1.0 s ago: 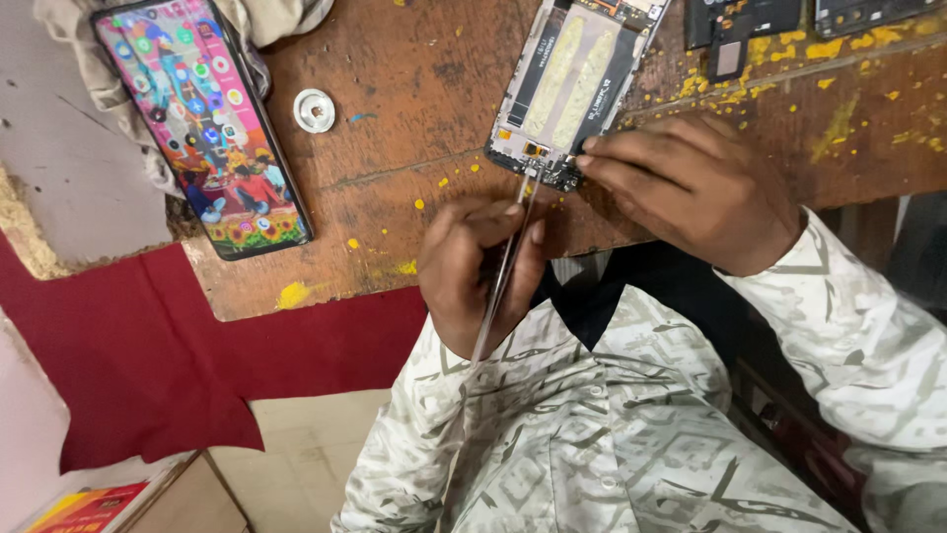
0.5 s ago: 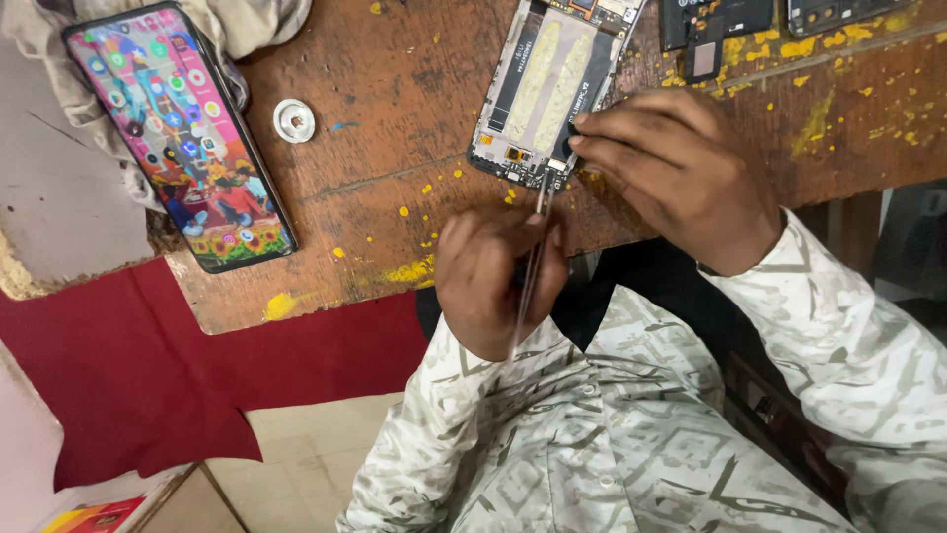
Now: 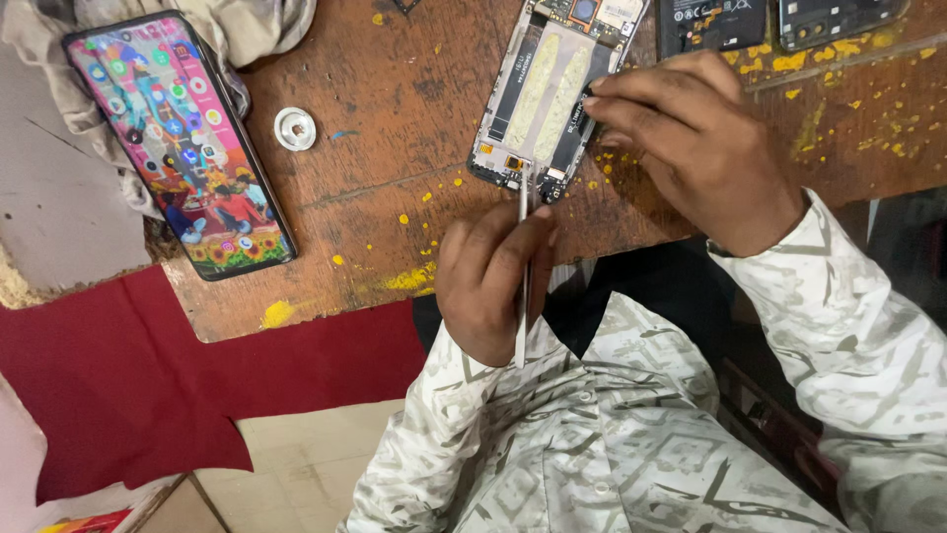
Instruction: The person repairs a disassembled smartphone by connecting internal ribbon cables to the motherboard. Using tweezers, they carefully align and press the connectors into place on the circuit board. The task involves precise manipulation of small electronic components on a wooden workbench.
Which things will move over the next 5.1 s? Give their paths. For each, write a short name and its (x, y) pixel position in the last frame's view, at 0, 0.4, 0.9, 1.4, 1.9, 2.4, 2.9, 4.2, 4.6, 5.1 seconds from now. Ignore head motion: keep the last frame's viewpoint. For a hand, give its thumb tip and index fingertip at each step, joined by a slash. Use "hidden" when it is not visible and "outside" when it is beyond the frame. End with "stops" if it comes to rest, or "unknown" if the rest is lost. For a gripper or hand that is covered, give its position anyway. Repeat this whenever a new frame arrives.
metal tweezers: (522, 266) (539, 220) (550, 209) (549, 210) (548, 210) (541, 198) (541, 203) (542, 207) stops
left hand: (551, 233)/(543, 212) (581, 204)/(551, 165) (571, 190)/(562, 158) (567, 187)/(560, 161) (571, 182)/(558, 160) (584, 189)/(551, 145) (572, 184)/(553, 153) (555, 190)/(550, 152) (559, 191)/(548, 156) (553, 197)/(547, 161)
right hand: (616, 130)/(591, 106) (615, 128)/(590, 113) (610, 141)/(606, 103) (634, 122)/(632, 77) (633, 116)/(615, 88) (629, 123)/(611, 90) (622, 159)/(593, 120) (612, 191)/(573, 159) (610, 191)/(574, 161) (607, 176)/(573, 155)

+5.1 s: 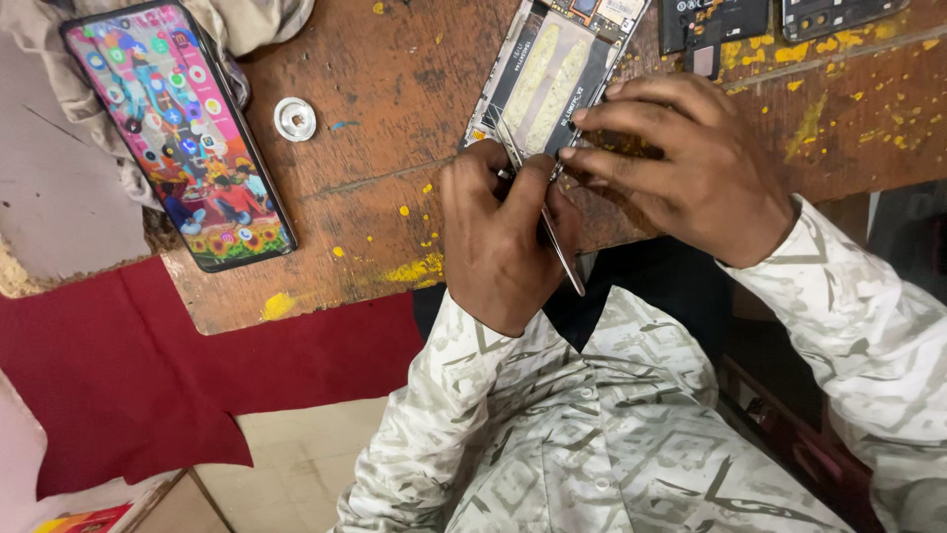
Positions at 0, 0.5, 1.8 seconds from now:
metal tweezers: (540, 207) (540, 206) (544, 276)
left hand: (552, 192)/(547, 156) (556, 188)/(546, 159) (551, 250)/(548, 239)
right hand: (606, 172)/(572, 151) (605, 190)/(578, 163) (595, 193)/(569, 175)

